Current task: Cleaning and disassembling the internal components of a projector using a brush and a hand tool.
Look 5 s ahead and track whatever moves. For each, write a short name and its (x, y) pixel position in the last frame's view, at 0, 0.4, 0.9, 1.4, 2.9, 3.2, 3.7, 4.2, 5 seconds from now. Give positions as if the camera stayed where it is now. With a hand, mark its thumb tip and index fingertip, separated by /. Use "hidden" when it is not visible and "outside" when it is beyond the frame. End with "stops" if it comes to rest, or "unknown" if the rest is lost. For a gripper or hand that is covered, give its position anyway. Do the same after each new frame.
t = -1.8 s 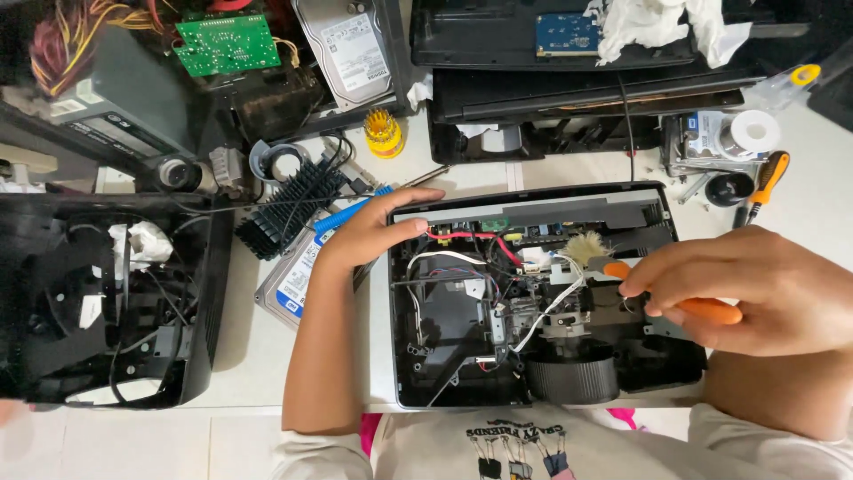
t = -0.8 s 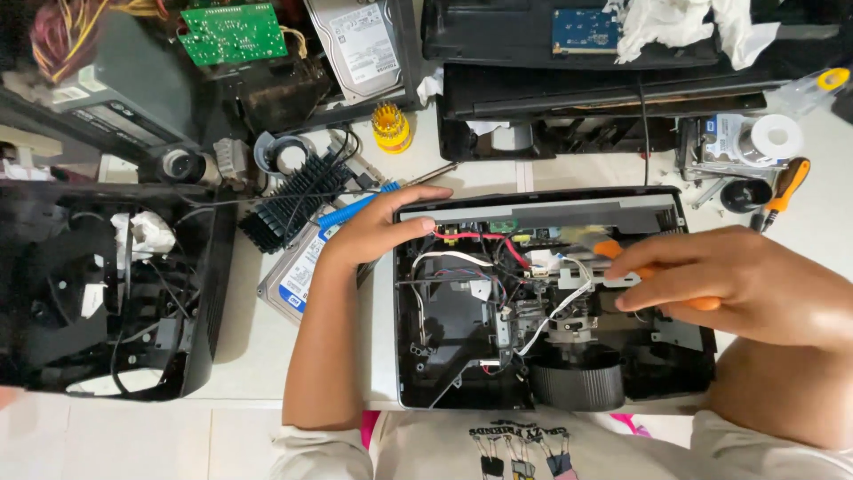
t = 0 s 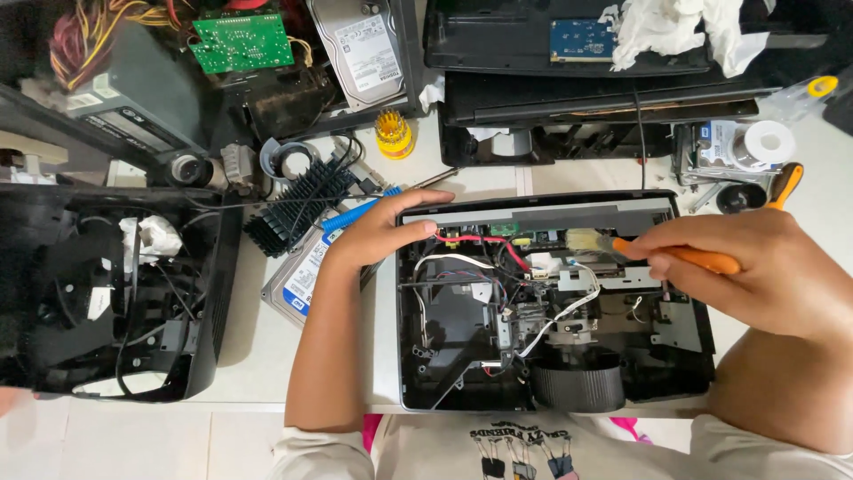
orange-handled brush: (650, 251) (605, 244) (583, 262) (643, 246) (603, 261) (601, 252) (597, 248) (610, 252) (616, 247)
right hand: (659, 265)/(636, 251) (604, 257)/(579, 248) (593, 291)/(566, 279) (651, 256)/(636, 245) (606, 289)/(589, 274) (614, 284)/(590, 275) (595, 264)/(578, 254) (609, 278)/(593, 245) (612, 262)/(596, 248)

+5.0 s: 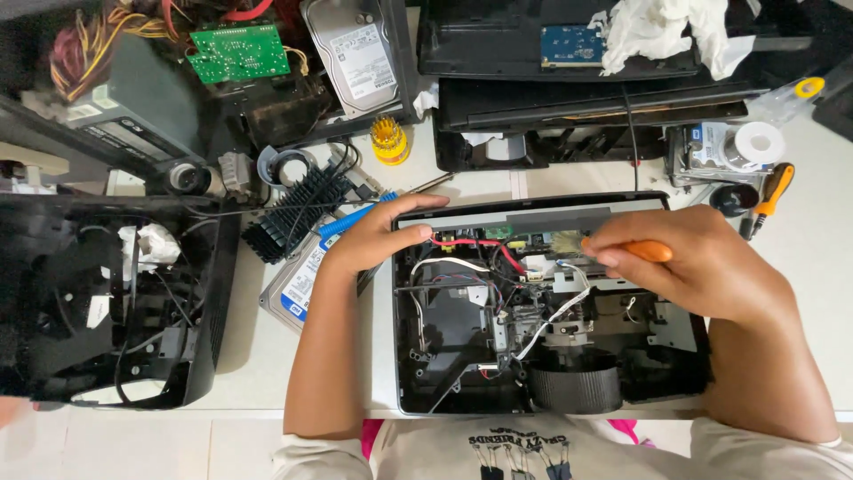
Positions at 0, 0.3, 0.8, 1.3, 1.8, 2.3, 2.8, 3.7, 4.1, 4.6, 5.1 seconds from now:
orange-handled brush: (610, 247) (586, 248) (572, 261) (615, 241) (588, 254) (764, 226) (603, 241) (543, 201) (795, 166) (415, 225) (755, 179)
left hand: (429, 230)/(446, 202) (429, 230)/(445, 201) (429, 231)/(445, 202) (429, 229)/(447, 201) (430, 230)/(446, 202) (426, 230)/(444, 203) (424, 232)/(442, 204) (413, 196)/(443, 211) (419, 198)/(444, 208) (426, 201)/(430, 182) (416, 193)/(441, 206)
right hand: (606, 262)/(591, 249) (578, 258)/(581, 259) (577, 286)/(567, 279) (614, 245)/(599, 247) (588, 282)/(578, 275) outside/(794, 172) (650, 276)/(595, 256) (580, 186)/(571, 176) (833, 126)/(829, 133) (435, 216)/(429, 206) (772, 146)/(772, 145)

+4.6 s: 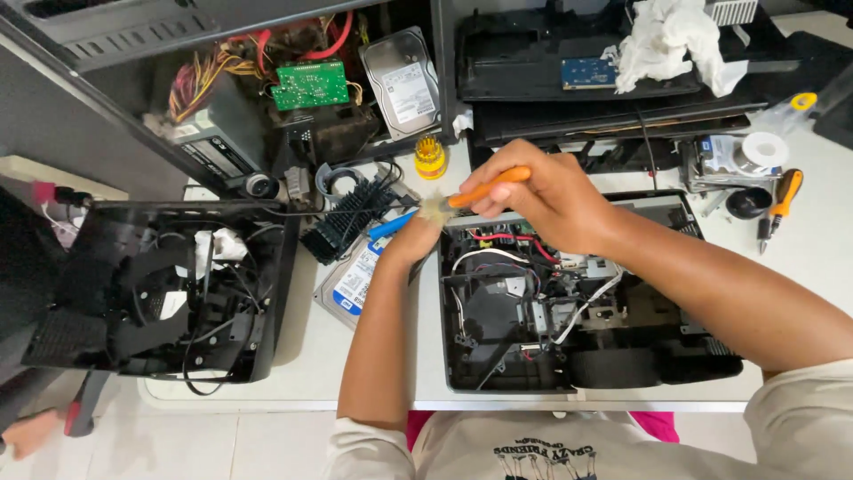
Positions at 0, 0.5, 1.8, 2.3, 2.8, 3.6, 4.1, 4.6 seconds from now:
orange-handled brush: (475, 195) (762, 163) (485, 328) (470, 325) (461, 328) (463, 325) (462, 320) (514, 287)
left hand: (466, 203)/(467, 190) (458, 195)/(478, 210) (458, 195)/(483, 209) stops
right hand: (492, 184)/(485, 180) (772, 132)/(773, 134) (503, 359)/(487, 330) (483, 345)/(492, 349) (467, 359)/(470, 351) (463, 357)/(467, 343) (461, 348)/(465, 339) (523, 292)/(529, 285)

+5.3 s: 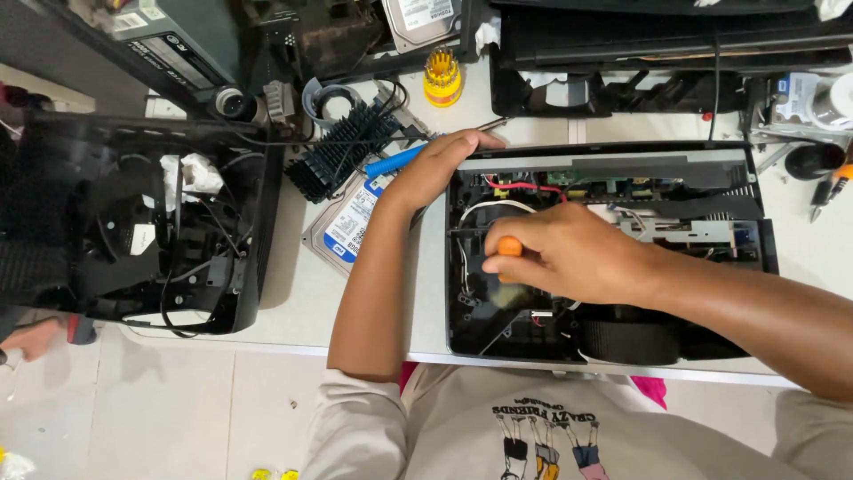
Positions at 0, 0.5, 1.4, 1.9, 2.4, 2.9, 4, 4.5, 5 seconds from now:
orange-handled brush: (508, 264) (502, 308) (517, 293) (517, 298) (510, 296) (506, 278) (516, 280) (510, 289) (527, 317)
right hand: (496, 269)/(491, 257) (496, 339)/(490, 330) (511, 317)/(509, 299) (504, 314)/(516, 307) (503, 316)/(505, 300) (506, 301)/(500, 278) (510, 317)/(497, 296) (506, 303)/(499, 292) (516, 342)/(509, 324)

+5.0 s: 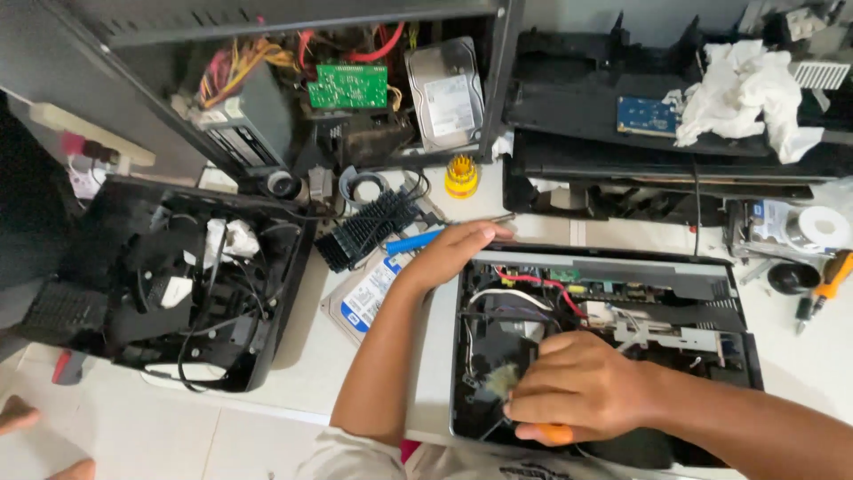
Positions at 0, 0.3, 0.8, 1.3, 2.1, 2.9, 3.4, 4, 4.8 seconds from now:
orange-handled brush: (526, 407) (520, 365) (527, 387) (568, 321) (592, 374) (537, 392) (516, 411) (496, 427) (496, 434)
right hand: (515, 431)/(510, 412) (508, 391)/(503, 371) (522, 412)/(508, 387) (602, 357)/(569, 318) (611, 433)/(591, 390) (514, 415)/(536, 402) (516, 426)/(494, 426) outside/(460, 479) (487, 479)/outside

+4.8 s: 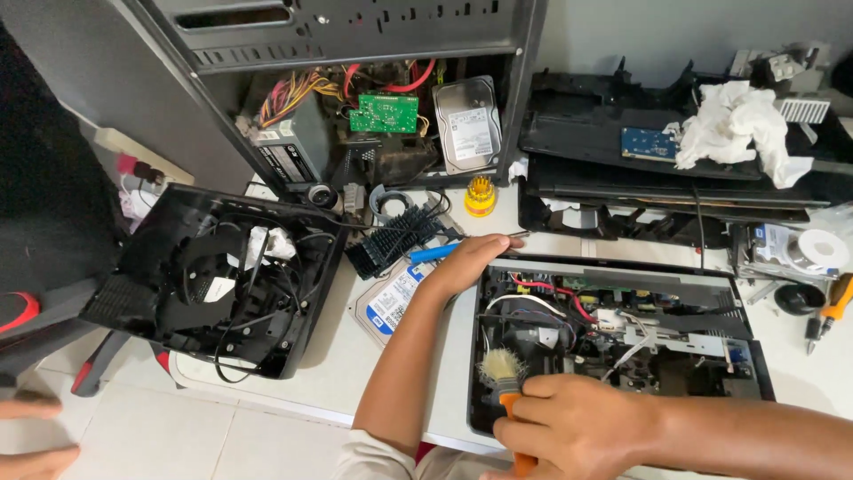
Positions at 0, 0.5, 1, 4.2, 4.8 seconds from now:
orange-handled brush: (513, 413) (578, 378) (636, 288) (644, 274) (642, 267)
right hand: (505, 455)/(484, 458) (582, 411)/(574, 413) (659, 315)/(643, 284) (675, 304)/(673, 275) (667, 298)/(671, 265)

